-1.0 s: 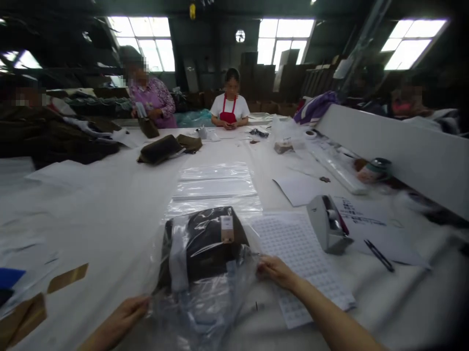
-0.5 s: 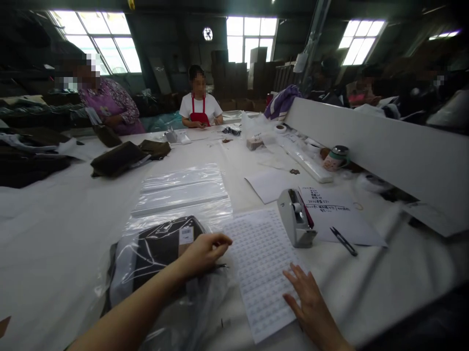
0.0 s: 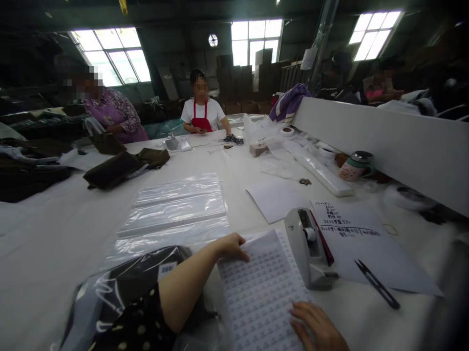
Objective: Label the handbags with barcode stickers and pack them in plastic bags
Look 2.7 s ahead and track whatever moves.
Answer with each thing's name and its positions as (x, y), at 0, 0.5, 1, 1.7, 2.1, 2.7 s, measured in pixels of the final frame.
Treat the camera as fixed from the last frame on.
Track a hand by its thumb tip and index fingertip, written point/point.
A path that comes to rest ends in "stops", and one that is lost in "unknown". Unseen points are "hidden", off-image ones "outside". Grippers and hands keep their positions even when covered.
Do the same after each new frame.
olive handbag in clear plastic bag: (128, 297) (128, 297) (128, 297) (128, 297) (146, 317) (158, 309)
sheet of barcode stickers: (262, 291) (260, 291) (258, 297) (253, 287) (177, 310) (177, 310)
small barcode sticker: hidden hidden (258, 264) (262, 267) (170, 275) (60, 309)
left hand: (249, 264)/(248, 256) (253, 278)/(254, 273) (254, 277)/(254, 274) (243, 256)/(244, 236) outside outside/(83, 333)

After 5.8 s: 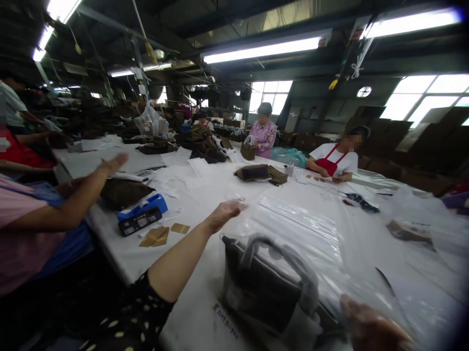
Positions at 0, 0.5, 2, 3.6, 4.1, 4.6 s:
olive handbag in clear plastic bag: (271, 291) (281, 294) (284, 294) (276, 283) (277, 271) (281, 290)
left hand: (239, 209)/(242, 204) (236, 189)/(237, 194) (258, 280)/(257, 282) (270, 311)/(277, 293) (264, 302)/(275, 291) (274, 320)/(275, 295)

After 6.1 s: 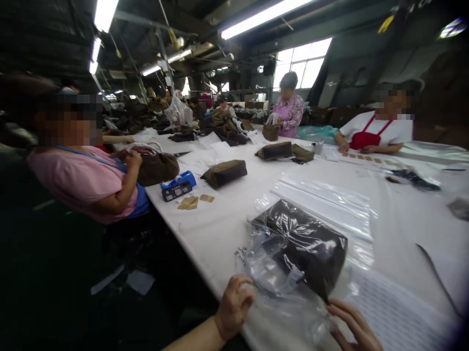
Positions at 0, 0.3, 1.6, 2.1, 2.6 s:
olive handbag in clear plastic bag: (297, 249) (295, 247) (284, 250) (286, 255) (287, 260)
left hand: (254, 298)/(257, 298) (246, 274)/(250, 282) (272, 277)/(276, 258) unknown
right hand: (335, 330)/(329, 316) (327, 314)/(321, 314) outside outside unknown

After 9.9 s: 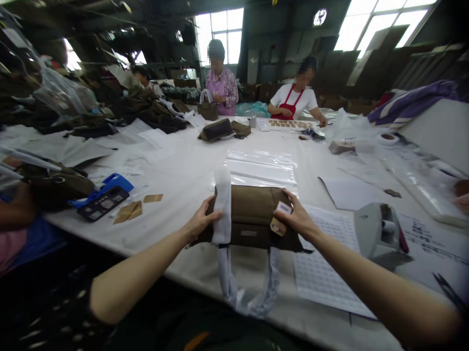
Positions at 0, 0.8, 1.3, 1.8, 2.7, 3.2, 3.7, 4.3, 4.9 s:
olive handbag with wrapped handles: (251, 216) (250, 225) (251, 230) stops
left hand: (220, 218)/(217, 205) (280, 240)/(275, 219) (273, 233)/(271, 232) (251, 215)/(249, 202) (213, 184)/(221, 181) (229, 206)/(228, 207) (223, 206)/(224, 204) (206, 213)/(190, 207) (207, 194)/(198, 187)
right hand: (275, 217)/(282, 199) (290, 252)/(291, 246) (279, 270)/(278, 276) (268, 245)/(264, 229) (265, 241)/(264, 225) (264, 239)/(262, 223) (263, 237)/(263, 222) (263, 234)/(264, 222) (243, 239)/(235, 224)

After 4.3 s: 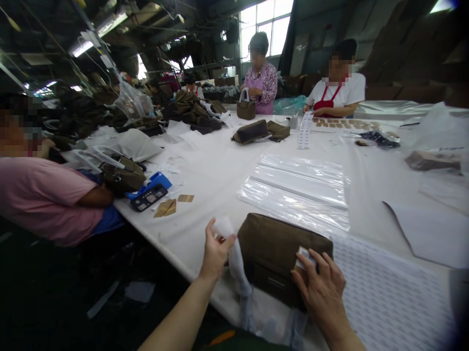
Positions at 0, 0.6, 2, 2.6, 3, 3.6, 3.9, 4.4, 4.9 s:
left hand: (234, 233)/(218, 221) (237, 209)/(228, 199) (240, 209)/(242, 215) (231, 207)/(231, 212) (260, 217)/(257, 223) (257, 215)/(256, 220) (234, 204)/(233, 209) (258, 191)/(257, 187) (265, 193)/(265, 194)
right hand: (297, 271)/(300, 257) (271, 270)/(264, 251) (283, 255)/(286, 233) (283, 256)/(287, 231) (283, 255)/(287, 232) (284, 257)/(288, 232) (285, 256)/(287, 232) (323, 212)/(321, 196) (322, 206)/(321, 208)

